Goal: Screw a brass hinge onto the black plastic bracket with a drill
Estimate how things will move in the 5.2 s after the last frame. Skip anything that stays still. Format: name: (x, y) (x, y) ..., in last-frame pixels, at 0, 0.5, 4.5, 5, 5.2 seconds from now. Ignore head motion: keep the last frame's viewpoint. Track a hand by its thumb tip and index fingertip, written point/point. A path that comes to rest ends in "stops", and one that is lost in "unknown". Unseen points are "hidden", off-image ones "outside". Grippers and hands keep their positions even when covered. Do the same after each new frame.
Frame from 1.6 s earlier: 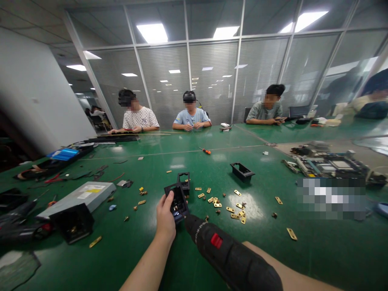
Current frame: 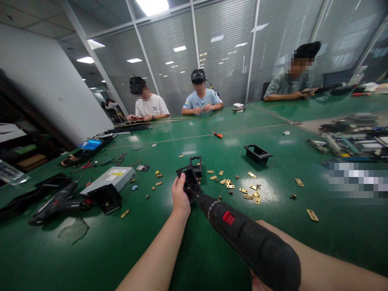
right hand: (234, 255)/(234, 263) outside/(248, 273) unknown

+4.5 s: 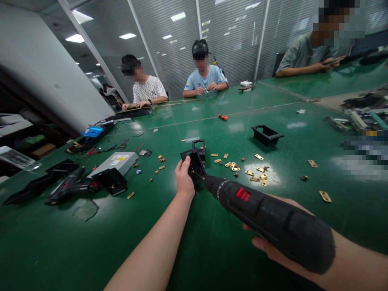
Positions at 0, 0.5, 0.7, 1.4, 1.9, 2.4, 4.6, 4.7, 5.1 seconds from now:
black cordless drill with red switch: hidden hidden hidden (273, 210) (273, 205) (266, 212) (267, 231) (268, 230) (269, 211)
left hand: (189, 155)/(192, 159) (185, 155)/(191, 158) (185, 155)/(192, 158) (183, 155)/(189, 158) (179, 156)/(185, 158) (179, 156)/(185, 158) (185, 155)/(190, 158) stops

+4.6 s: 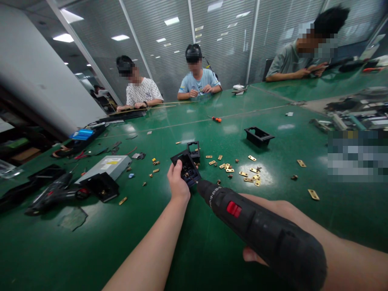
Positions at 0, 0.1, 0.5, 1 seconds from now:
black cordless drill with red switch: (261, 231) (262, 231) (263, 211) hidden
right hand: (238, 260)/(216, 208) (240, 248)/(222, 194) (252, 224)/(243, 166) unknown

